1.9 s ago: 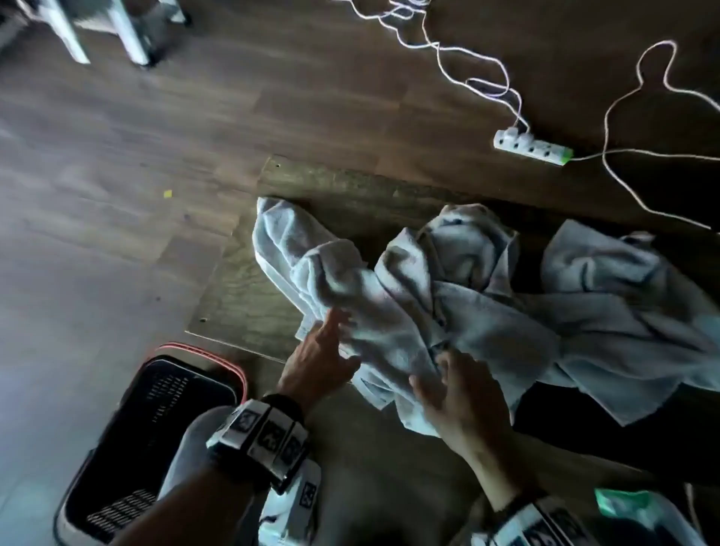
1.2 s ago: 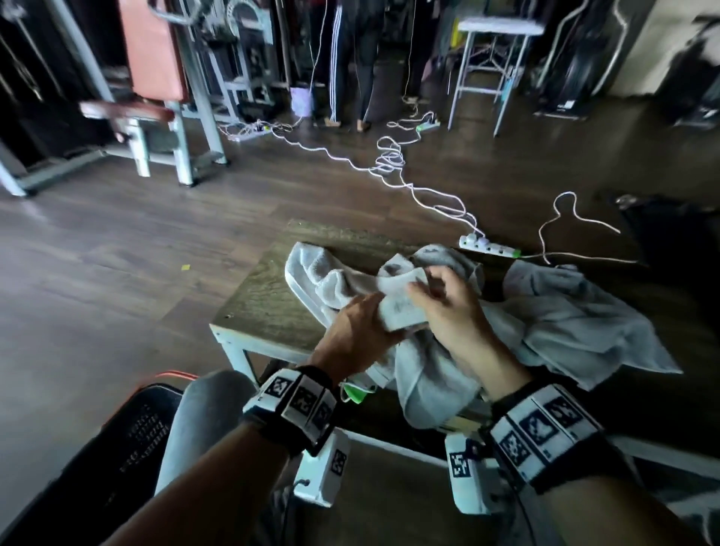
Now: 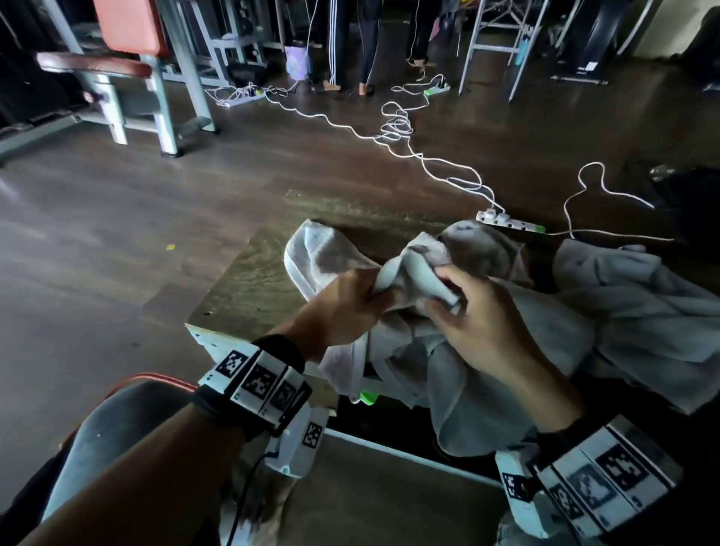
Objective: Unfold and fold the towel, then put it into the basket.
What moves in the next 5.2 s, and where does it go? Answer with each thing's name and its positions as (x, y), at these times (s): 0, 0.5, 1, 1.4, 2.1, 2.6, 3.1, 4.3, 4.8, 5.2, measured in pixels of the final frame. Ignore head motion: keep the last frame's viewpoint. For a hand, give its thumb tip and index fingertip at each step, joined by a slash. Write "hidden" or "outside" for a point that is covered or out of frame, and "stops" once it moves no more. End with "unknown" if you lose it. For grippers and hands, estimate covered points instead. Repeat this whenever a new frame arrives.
light towel with checkered stripe: (371, 298) (397, 292) (410, 306) (409, 319) (382, 309) (413, 299) (428, 295) (444, 304) (474, 320) (491, 303)
left hand: (402, 291)/(388, 302) (358, 256)/(346, 269) (411, 296)/(395, 298) (411, 307)/(420, 302) (405, 340)/(401, 297) (419, 234)/(406, 235) (416, 366)/(398, 323) (419, 261)/(423, 262) (460, 316)/(439, 309) (399, 283)/(392, 289)
right hand: (421, 296)/(426, 292) (485, 264)/(499, 248) (482, 284)/(480, 281) (443, 316)/(451, 305) (411, 358)/(425, 330) (466, 292)/(480, 266) (522, 261)/(510, 273) (486, 291)/(477, 291) (528, 271)/(518, 286) (604, 288)/(593, 294)

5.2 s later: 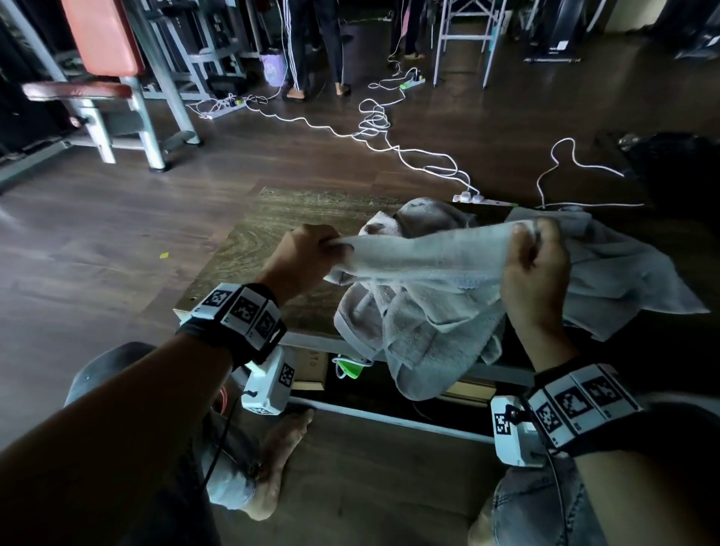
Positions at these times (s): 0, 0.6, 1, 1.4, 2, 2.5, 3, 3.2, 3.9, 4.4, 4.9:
light towel with checkered stripe: (422, 259) (416, 278) (397, 277) (389, 283) (349, 166) (347, 76) (349, 101) (354, 113) (357, 133) (350, 116) (342, 171)
left hand: (345, 251)/(341, 256) (410, 250)/(411, 248) (359, 260)/(356, 266) (371, 267)/(370, 265) (322, 89)/(313, 117) (264, 35)/(267, 29) (277, 37)/(278, 45) (288, 66)/(281, 81) (281, 110)/(273, 115) (260, 72)/(249, 88) (223, 127)/(223, 146)
right hand: (509, 235)/(505, 242) (445, 268)/(438, 275) (443, 234)/(440, 239) (412, 258)/(420, 275) (376, 107)/(381, 127) (418, 14)/(421, 15) (428, 44)/(422, 49) (438, 74)/(434, 76) (434, 96)/(430, 103) (449, 70)/(443, 83) (486, 134)/(479, 141)

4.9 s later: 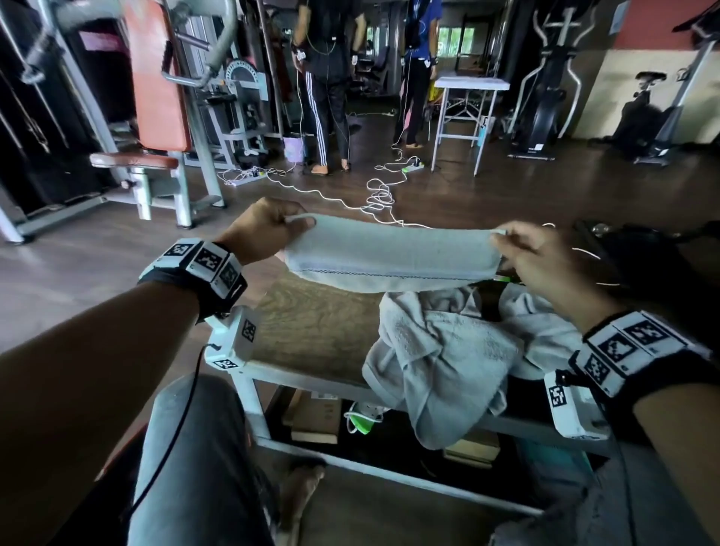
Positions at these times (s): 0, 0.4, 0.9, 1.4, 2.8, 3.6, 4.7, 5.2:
light towel with checkered stripe: (391, 254) (380, 330) (389, 303) (390, 329) (390, 323) (373, 322) (406, 332) (411, 334)
left hand: (311, 221)/(306, 232) (308, 302)/(305, 310) (325, 250)/(322, 259) (336, 280)/(331, 275) (331, 335)/(333, 340) (429, 325)/(428, 319) (438, 310)/(437, 309) (439, 307)/(434, 309)
right hand: (492, 237)/(487, 242) (470, 317)/(471, 324) (448, 239)/(449, 246) (423, 278)/(426, 280) (438, 331)/(437, 327) (440, 324)/(440, 310) (446, 316)/(442, 310) (450, 318)/(447, 305)

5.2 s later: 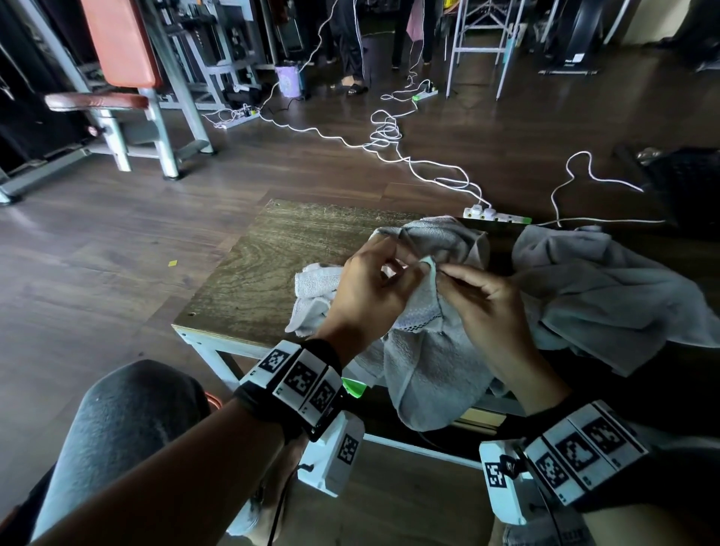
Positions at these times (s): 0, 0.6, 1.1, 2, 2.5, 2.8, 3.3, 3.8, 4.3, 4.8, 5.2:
light towel with checkered stripe: (382, 304) (388, 304) (389, 303) (418, 281) (394, 253) (385, 241) (373, 230) (344, 197) (249, 143) (270, 282) (281, 282)
left hand: (420, 266)/(414, 269) (425, 273)/(421, 276) (432, 273)/(430, 277) (395, 291)/(382, 290) (282, 257)/(257, 268) (266, 221)/(263, 233) (242, 158)/(253, 165) (197, 106)/(198, 113) (95, 76)/(102, 83) (179, 295)/(179, 298) (191, 275)/(182, 280)
right hand: (437, 280)/(433, 263) (441, 281)/(438, 267) (440, 283)/(442, 266) (461, 224)/(463, 218) (523, 76)/(524, 89) (541, 83)/(537, 86) (557, 88)/(556, 99) (524, 65)/(516, 68) (371, 43)/(361, 41) (377, 249)/(376, 257) (363, 218)/(358, 223)

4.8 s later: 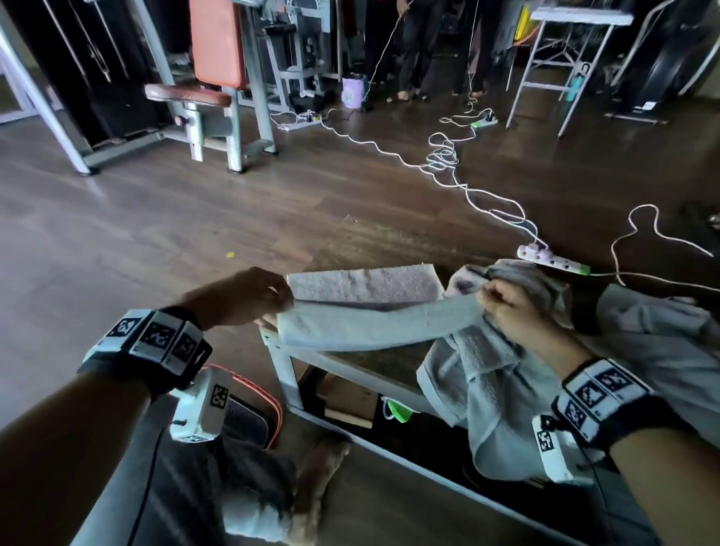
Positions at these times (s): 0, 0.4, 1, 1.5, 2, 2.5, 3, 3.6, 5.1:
light towel with checkered stripe: (369, 306) (372, 306) (363, 309) (358, 244) (364, 299) (367, 299) (370, 297) (366, 304) (353, 316)
large crumpled grey towel: (501, 371) (501, 371) (501, 371) (501, 371) (501, 371) (513, 363) (543, 354) (557, 354) (557, 354)
left hand: (286, 305)/(288, 309) (290, 284)/(283, 288) (294, 287)/(291, 289) (275, 230)/(274, 228) (298, 322)/(285, 332) (308, 320)/(267, 313) (346, 330)/(342, 313) (357, 320)/(349, 321) (413, 325)/(410, 309)
right hand: (473, 289)/(471, 298) (460, 256)/(454, 260) (418, 268)/(422, 266) (437, 218)/(439, 214) (461, 304)/(454, 298) (460, 317)/(467, 297) (441, 303)/(453, 316) (423, 325)/(425, 329) (440, 312)/(438, 312)

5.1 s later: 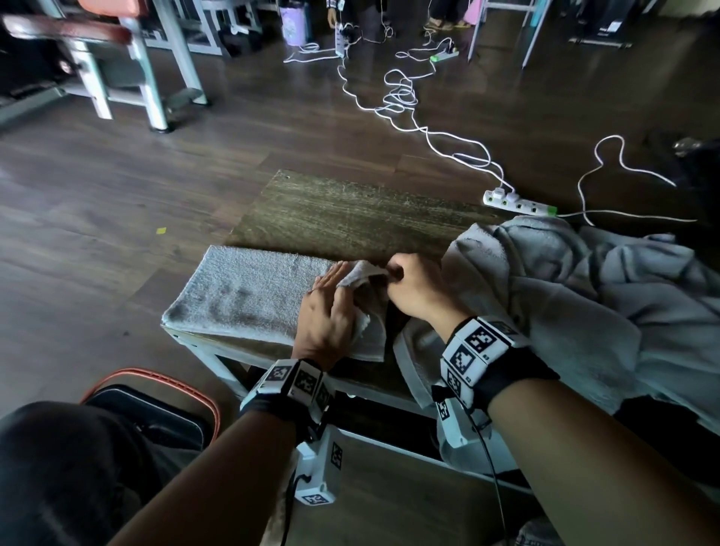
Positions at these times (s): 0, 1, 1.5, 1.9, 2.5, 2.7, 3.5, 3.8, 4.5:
light towel with checkered stripe: (281, 298) (283, 299) (283, 298) (279, 300) (299, 308) (312, 305) (311, 308) (319, 305) (336, 310)
left hand: (355, 301)/(353, 282) (364, 288)/(366, 280) (374, 306)/(367, 278) (370, 298)/(374, 284) (317, 307)/(326, 286) (328, 306)/(330, 270) (234, 305)/(222, 280) (245, 344)/(238, 332) (278, 339)/(295, 320)
right hand: (389, 281)/(387, 282) (408, 256)/(401, 259) (387, 278)/(388, 274) (372, 317)/(378, 317) (350, 314)/(354, 299) (324, 302)/(325, 266) (326, 311)/(344, 306) (343, 321)/(344, 297) (352, 379)/(343, 358)

